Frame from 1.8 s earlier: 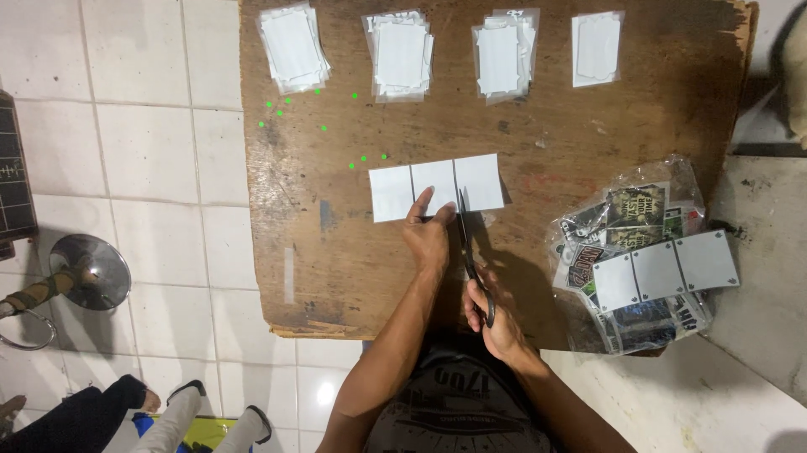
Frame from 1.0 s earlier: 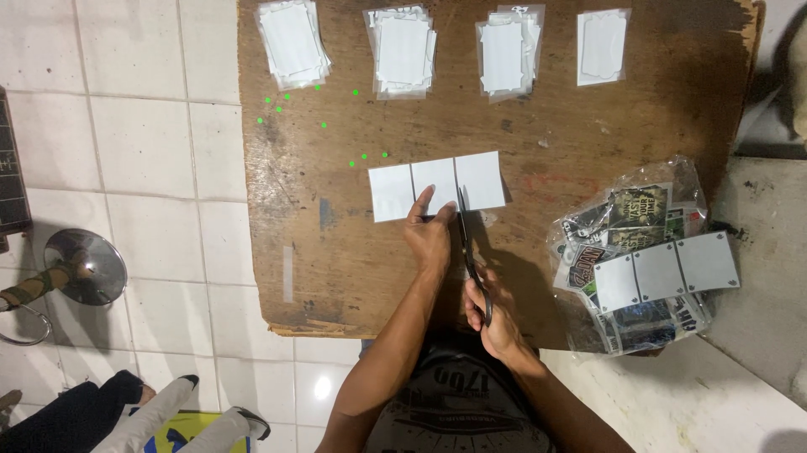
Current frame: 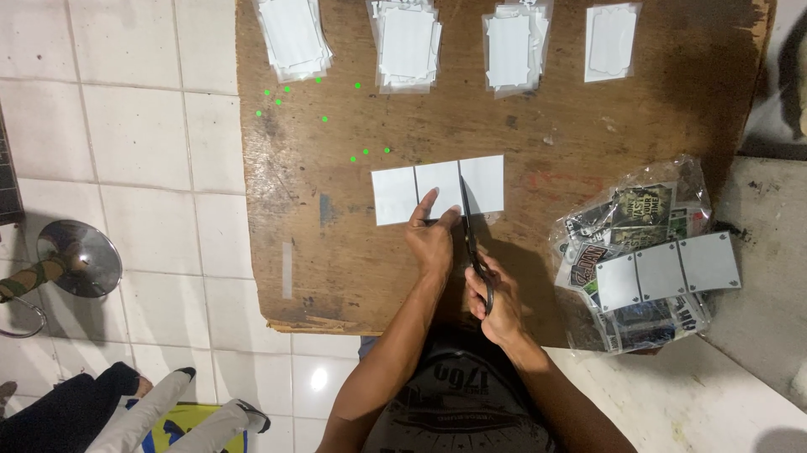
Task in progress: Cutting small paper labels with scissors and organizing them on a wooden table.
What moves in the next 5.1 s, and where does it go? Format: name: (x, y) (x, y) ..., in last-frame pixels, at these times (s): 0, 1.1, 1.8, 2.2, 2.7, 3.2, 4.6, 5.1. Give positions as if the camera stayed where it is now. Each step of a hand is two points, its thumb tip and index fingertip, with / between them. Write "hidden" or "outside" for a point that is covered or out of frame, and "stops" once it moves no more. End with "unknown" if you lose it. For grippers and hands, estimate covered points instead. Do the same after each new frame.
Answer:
black scissors: (473, 249) (500, 217) (493, 281) (477, 269) (474, 265) (474, 265) (475, 248) (475, 234)
plain white label strip: (439, 190) (431, 207) (462, 186) (463, 188) (461, 187) (461, 188) (441, 198) (442, 200)
left hand: (458, 208)/(434, 190) (460, 220)/(444, 203) (458, 208)/(443, 190) (458, 210)/(443, 193) (458, 209)/(443, 193) (458, 209)/(443, 193) (463, 218)/(443, 199) (464, 222)/(443, 203)
right hand: (467, 269)/(469, 254) (477, 239)/(502, 214) (500, 311)/(497, 280) (483, 299)/(479, 272) (479, 293)/(479, 268) (479, 293)/(479, 267) (475, 276)/(479, 255) (475, 255)/(479, 235)

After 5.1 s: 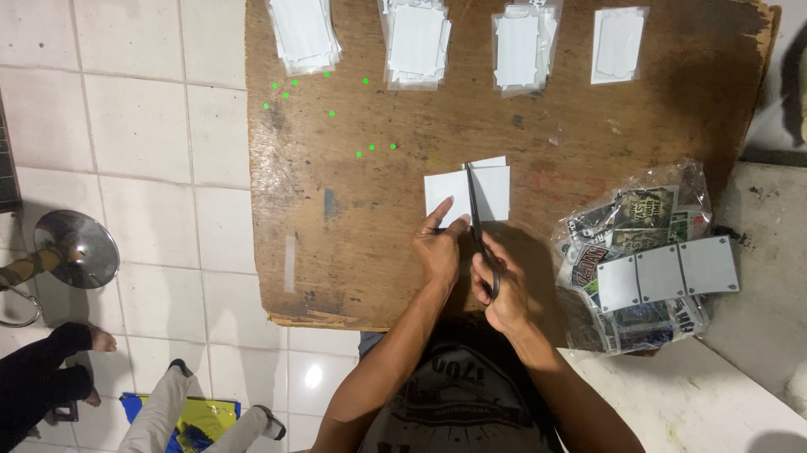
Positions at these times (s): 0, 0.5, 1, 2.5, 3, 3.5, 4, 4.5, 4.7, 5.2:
black scissors: (478, 233) (596, 202) (592, 196) stops
plain white label strip: (446, 199) (412, 213) (399, 216) (286, 179) (343, 136) (449, 96) (525, 60) stops
plain white label: (487, 162) (487, 162) (483, 206) (282, 206) (411, 53) (418, 50) stops
plain white label: (490, 194) (490, 194) (484, 195) (304, 33) stops
white label strip with corner dots: (667, 273) (667, 273) (667, 273) (667, 273) (667, 273) (667, 273) (667, 273) (630, 260) (654, 259) (474, 204)
left hand: (468, 221)/(447, 202) (428, 230)/(413, 209) (414, 233)/(393, 211) (282, 200)/(291, 200) (354, 154)/(340, 141) (428, 159)/(400, 136) (484, 204)/(474, 184) (541, 292)/(540, 275) (540, 312)/(539, 291) (481, 260)/(478, 241)
right hand: (478, 254)/(482, 235) (560, 226)/(592, 213) (485, 199)/(488, 166) (332, 22)/(335, 6) (427, 67)/(436, 52) (470, 101)/(475, 87) (585, 181)/(614, 169) (671, 270)/(727, 278) (700, 275)/(713, 276) (524, 243)/(534, 240)

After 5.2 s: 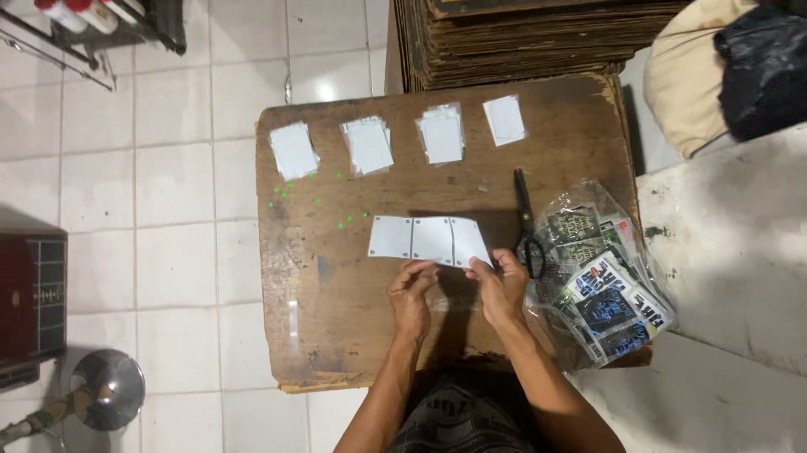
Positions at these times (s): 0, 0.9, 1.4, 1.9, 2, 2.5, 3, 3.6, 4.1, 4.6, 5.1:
black scissors: (526, 226) (527, 225) (500, 268) (460, 306) (457, 302) (448, 287) (447, 285) (446, 282) (445, 273) (445, 266) (444, 252)
white label strip with corner dots: (429, 239) (417, 239) (415, 236) (413, 236) (414, 235) (414, 237) (414, 236) (415, 236) (417, 240) (418, 242) (405, 249)
left hand: (438, 277)/(433, 262) (431, 252)/(415, 237) (427, 246)/(412, 236) (426, 244)/(413, 236) (426, 244)/(412, 236) (427, 244)/(413, 236) (428, 243)/(414, 236) (428, 244)/(415, 236) (433, 248)/(414, 240) stops
right hand: (472, 259)/(480, 255) (518, 263)/(537, 236) (518, 290)/(511, 292) (475, 324)/(462, 315) (470, 322)/(459, 312) (456, 310)/(452, 297) (454, 309)/(452, 295) (451, 309)/(453, 293) (449, 295)/(449, 286) (446, 284)/(447, 277) (447, 271)/(447, 261)

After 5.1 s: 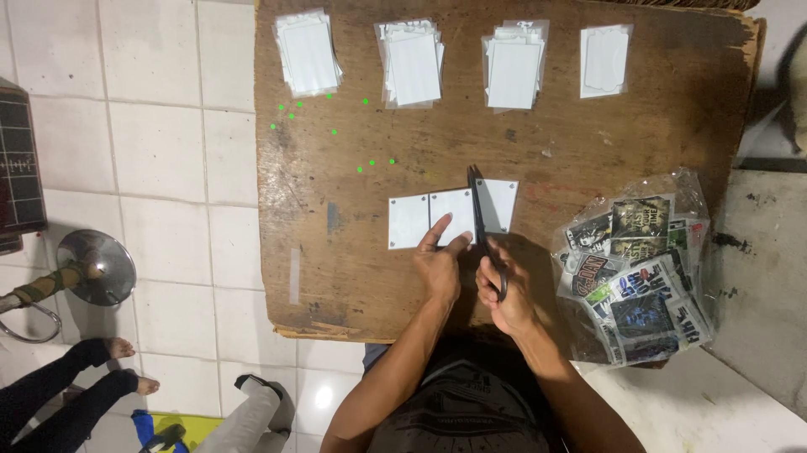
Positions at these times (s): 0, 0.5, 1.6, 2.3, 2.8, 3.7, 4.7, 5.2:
black scissors: (484, 237) (536, 202) (483, 276) (482, 271) (485, 261) (493, 232) (597, 185) (597, 185)
white label strip with corner dots: (434, 218) (473, 208) (473, 201) (475, 203) (468, 208) (453, 219) (399, 230) (423, 197)
white label with corner dots: (498, 205) (498, 205) (498, 205) (498, 205) (498, 205) (498, 205) (490, 237) (440, 218)
white label with corner dots: hidden hidden hidden hidden hidden (501, 204) (493, 209) (450, 191)
left hand: (471, 234)/(447, 213) (472, 225)/(455, 204) (468, 220)/(452, 201) (469, 224)/(454, 205) (471, 226)/(448, 206) (470, 237)/(449, 214) (416, 244)/(400, 220) (434, 208)/(425, 201)
right hand: (483, 259)/(482, 242) (503, 227)/(542, 195) (488, 303)/(486, 278) (482, 304)/(488, 277) (483, 289)/(488, 268) (498, 255)/(503, 234) (483, 217)/(494, 181) (441, 203)/(465, 150)

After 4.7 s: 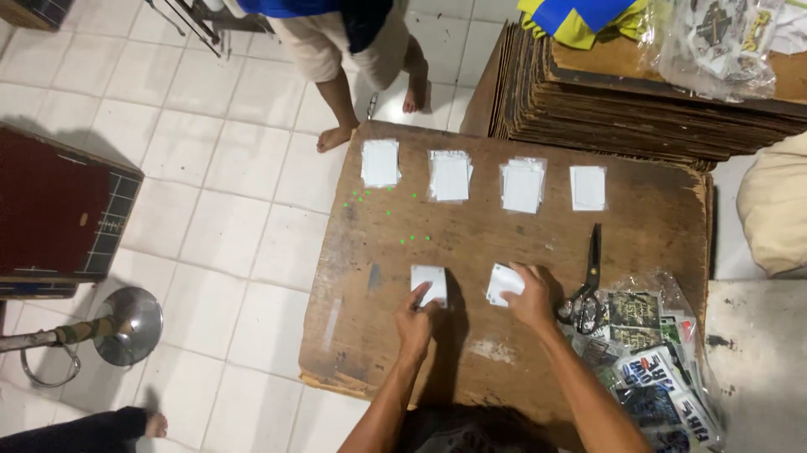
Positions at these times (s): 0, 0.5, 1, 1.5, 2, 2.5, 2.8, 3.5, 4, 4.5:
white label strip with corner dots: (429, 286) (451, 259) (381, 266) (402, 246) (436, 201) (417, 208) (430, 211) (545, 184) stops
white label with corner dots: (503, 288) (467, 259) (392, 249) (406, 222) (446, 186) (454, 168) stops
white label with corner dots: (507, 284) (473, 256) (389, 171) (384, 158) stops
left hand: (441, 300)/(429, 281) (460, 269)/(452, 265) (386, 270)/(381, 273) (402, 245)/(397, 242) (427, 212)/(417, 203) (409, 225)/(402, 218) (421, 227)/(413, 221) (493, 277)/(489, 265) (604, 338)/(591, 310) (604, 290)/(605, 287)
right hand: (498, 294)/(508, 264) (465, 266)/(486, 231) (404, 162)/(405, 156) (416, 217)/(419, 197) (449, 184)/(456, 174) (460, 168)/(470, 147) (449, 202)/(455, 187) (556, 306)/(570, 295) (619, 435)/outside (643, 431)/(680, 440)

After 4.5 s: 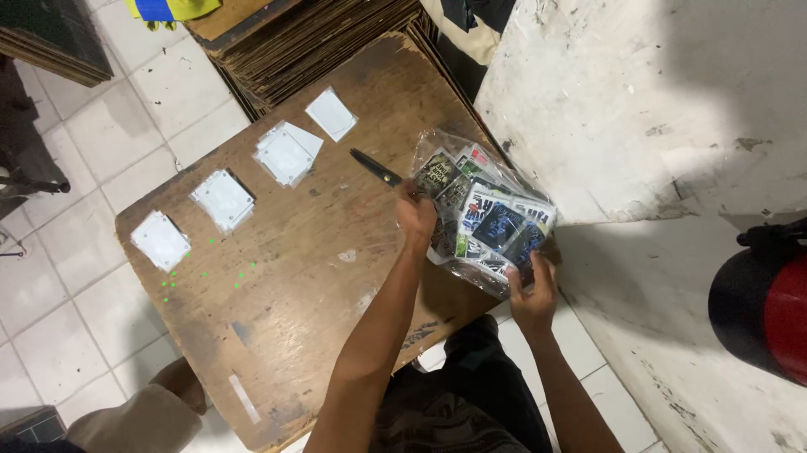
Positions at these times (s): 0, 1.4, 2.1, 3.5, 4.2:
clear plastic bag of printed labels: (485, 214) (486, 231) stops
white two-label strip: hidden hidden (475, 196) (476, 230) (331, 260)
left hand: (421, 187)/(422, 183) (483, 210)/(484, 205) (441, 191)/(441, 189) (441, 264)/(449, 247) (337, 274)/(320, 267)
right hand: (507, 271)/(531, 255) (522, 261)/(545, 251) (487, 274)/(539, 239) (535, 197)/(534, 195) (389, 239)/(399, 230)

